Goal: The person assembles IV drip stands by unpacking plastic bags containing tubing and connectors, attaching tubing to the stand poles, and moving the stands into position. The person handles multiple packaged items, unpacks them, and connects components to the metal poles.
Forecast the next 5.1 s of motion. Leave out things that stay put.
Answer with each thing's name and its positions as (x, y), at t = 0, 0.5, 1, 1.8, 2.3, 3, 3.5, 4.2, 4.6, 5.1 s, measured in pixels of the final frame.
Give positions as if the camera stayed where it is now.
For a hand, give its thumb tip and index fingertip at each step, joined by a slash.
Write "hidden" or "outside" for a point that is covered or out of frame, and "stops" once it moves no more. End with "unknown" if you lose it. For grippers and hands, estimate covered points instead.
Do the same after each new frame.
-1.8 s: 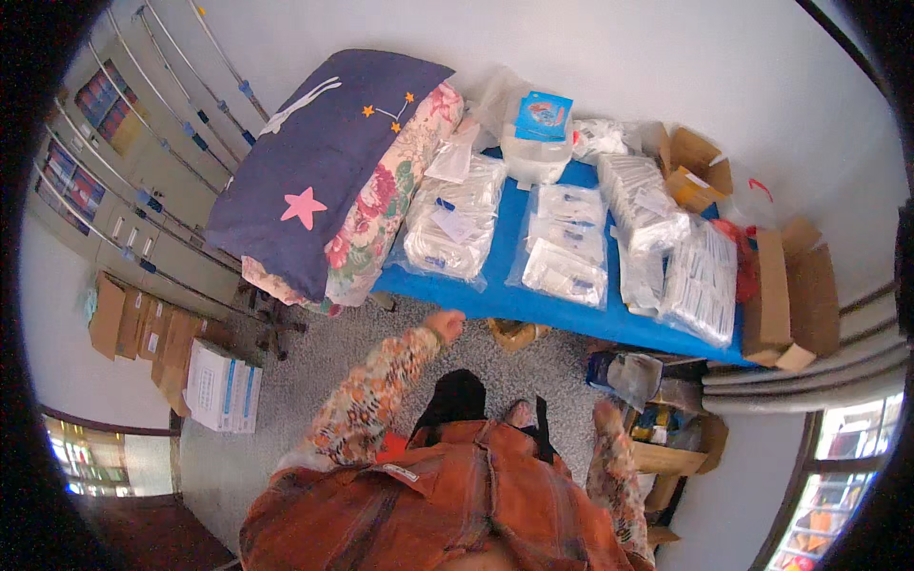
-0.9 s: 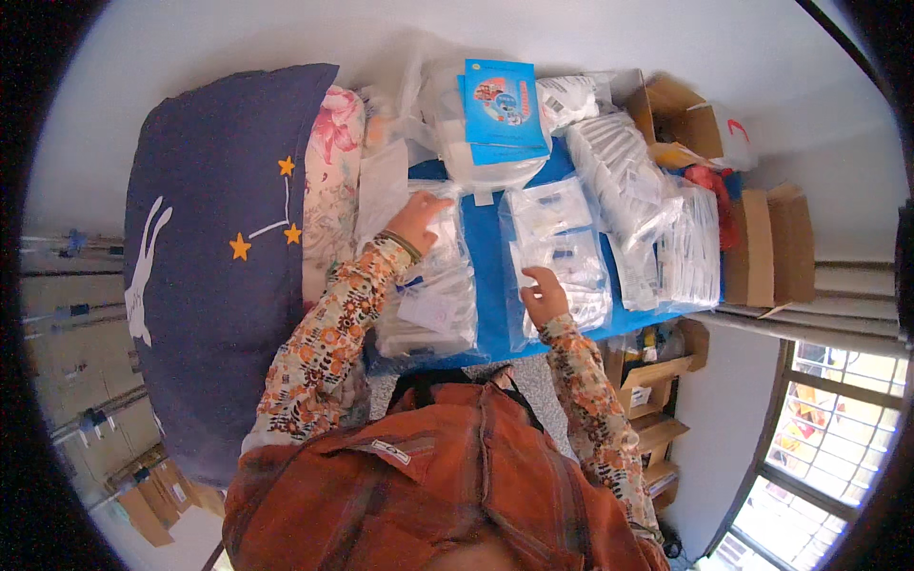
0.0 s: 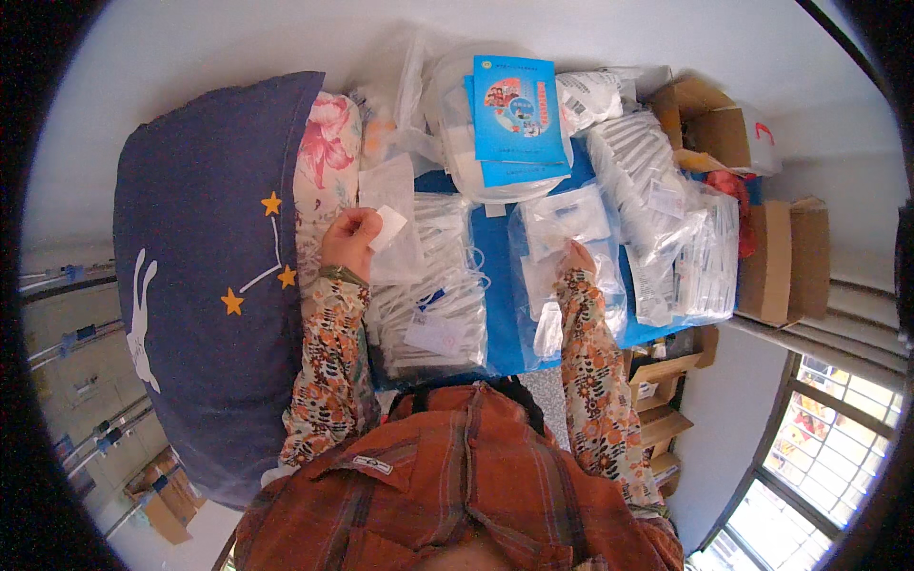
small white flat packet: (386, 227) (401, 225) (423, 229) (462, 243) (510, 331) (580, 490) (629, 461) hidden hidden hidden
white and clear IV set pouch: (566, 228) (573, 232) (577, 278) (692, 297) (608, 401) (627, 538) (639, 510) (636, 543) outside (641, 538)
clear IV tubing with blue roller clamp: hidden hidden hidden hidden (609, 381) (623, 509) (625, 499) hidden hidden hidden
left hand: (373, 219)/(371, 214) (393, 226)/(391, 211) (424, 232)/(424, 216) (458, 239)/(463, 242) (511, 326)/(515, 314) (588, 486)/(585, 493) (624, 476)/(619, 473) (627, 539)/(622, 539) (630, 556)/(634, 551) (636, 513)/(632, 514)
right hand: (568, 241)/(562, 241) (576, 250)/(580, 244) (611, 285)/(603, 282) (713, 286)/(714, 283) (636, 421)/(633, 422) (605, 531)/(607, 532) (602, 521)/(605, 521) (602, 536)/(614, 548) (621, 566)/(630, 564) (620, 530)/(636, 526)

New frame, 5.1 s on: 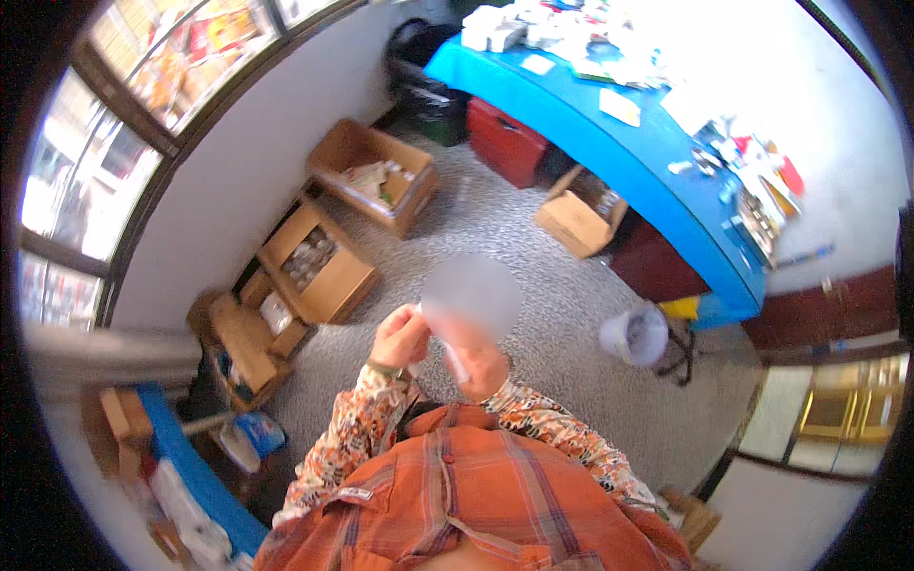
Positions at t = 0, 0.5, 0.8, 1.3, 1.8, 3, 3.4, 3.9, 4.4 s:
white and clear IV set pouch: (453, 357) (548, 369) (667, 321) (724, 370) (744, 354) (727, 317) (670, 299) (595, 245) (413, 93)
clear IV tubing with blue roller clamp: hidden hidden hidden (726, 364) (746, 355) (729, 327) (682, 310) (642, 268) (619, 148)
left hand: (429, 313)/(430, 322) (565, 352)/(560, 354) (656, 310)/(652, 316) (747, 246)/(742, 253) (769, 246)/(776, 246) (742, 355)/(746, 351) (714, 354)/(718, 339) (545, 210)/(535, 205) (400, 138)/(385, 127)
right hand: (451, 360)/(450, 323) (573, 344)/(569, 350) (677, 366)/(664, 369) (737, 387)/(730, 380) (757, 373)/(747, 368) (723, 354)/(721, 344) (674, 333)/(666, 333) (653, 269)/(642, 267) (642, 154)/(640, 164)

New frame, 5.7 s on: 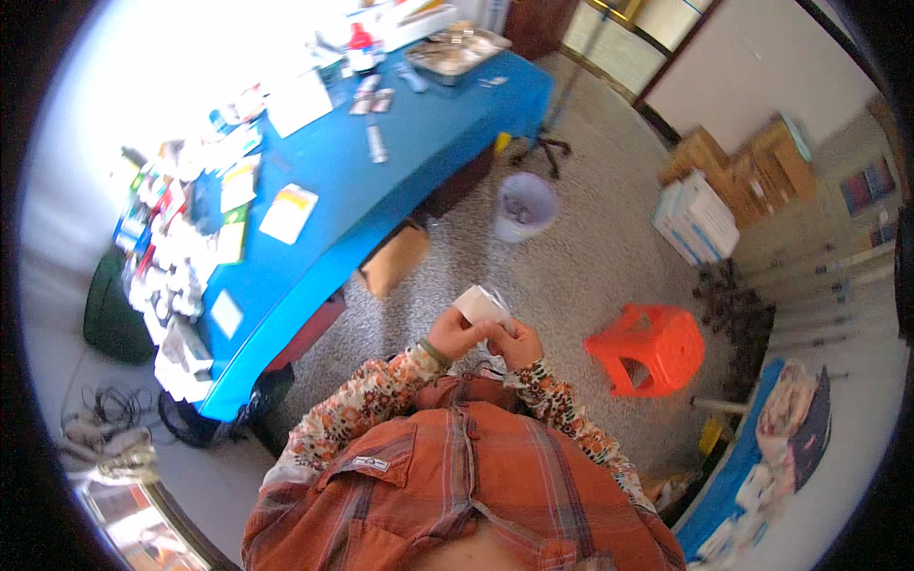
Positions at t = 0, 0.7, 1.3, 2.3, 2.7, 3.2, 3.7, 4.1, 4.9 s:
clear IV tubing with blue roller clamp: (494, 317) (643, 233) (666, 170) (653, 97) (634, 75) (611, 57) (618, 22) (593, 16) (611, 21)
small white paper slip: (478, 305) (621, 269) (652, 171) (639, 92) (625, 73) (607, 46) (620, 18) stops
left hand: (482, 320)/(485, 313) (624, 265)/(624, 260) (658, 179)/(660, 176) (646, 96)/(644, 96) (632, 78)/(629, 72) (611, 48)/(607, 45) (621, 18)/(617, 15) (610, 9)/(604, 8) (617, 22)/(610, 20)
right hand: (491, 327)/(487, 333) (670, 245)/(655, 250) (689, 176)/(679, 184) (663, 92)/(663, 101) (644, 74)/(643, 83) (622, 68)/(617, 70) (623, 29)/(613, 26) (592, 35)/(590, 39) (605, 44)/(598, 37)

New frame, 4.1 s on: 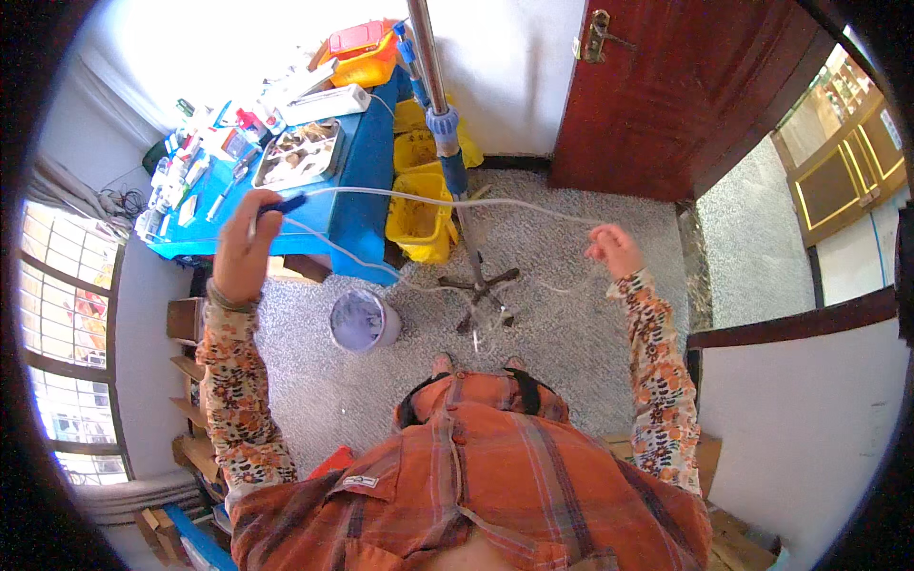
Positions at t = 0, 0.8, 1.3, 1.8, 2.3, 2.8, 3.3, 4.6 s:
clear IV tubing with blue roller clamp: (307, 204) (372, 238) (466, 257) (490, 280) (499, 288) (492, 252) (490, 249) (754, 233)
small white paper slip: (386, 246) (309, 257) (400, 242) (476, 279) (483, 286) (453, 251) (457, 245) hidden
left hand: (276, 211)/(276, 202) (340, 253)/(352, 234) (426, 246)/(419, 243) (465, 279)/(489, 251) (479, 299)/(489, 268) (462, 249)/(488, 231) (476, 259)/(502, 239) (754, 232)/(750, 240)
right hand: (601, 234)/(592, 238) (627, 273)/(639, 247) (484, 259)/(477, 246) (494, 260)/(492, 276) (497, 276)/(498, 291) (532, 279)/(532, 287) (571, 271)/(567, 262) (761, 237)/(763, 228)

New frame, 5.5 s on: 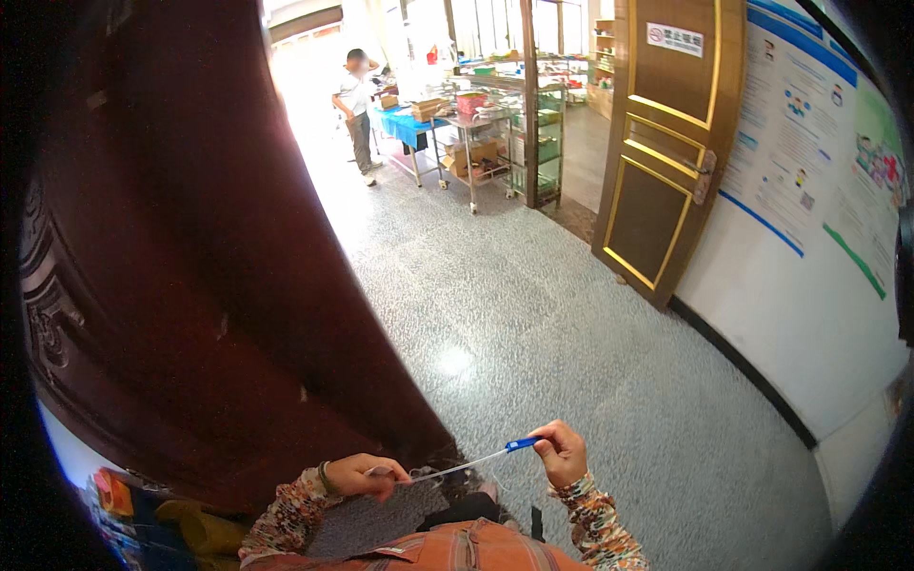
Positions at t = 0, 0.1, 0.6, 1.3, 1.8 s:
clear IV tubing with blue roller clamp: (507, 450) (527, 401) (517, 294) (554, 251) (563, 254)
small white paper slip: (371, 471) (386, 433) (499, 304) (539, 260) hidden
left hand: (392, 481)/(406, 482) (409, 442)/(422, 446) (511, 299)/(519, 314) (550, 255)/(553, 265) (560, 250)/(559, 261)
right hand: (535, 440)/(535, 439) (552, 388)/(551, 390) (525, 287)/(521, 283) (560, 245)/(555, 241) (567, 251)/(562, 246)

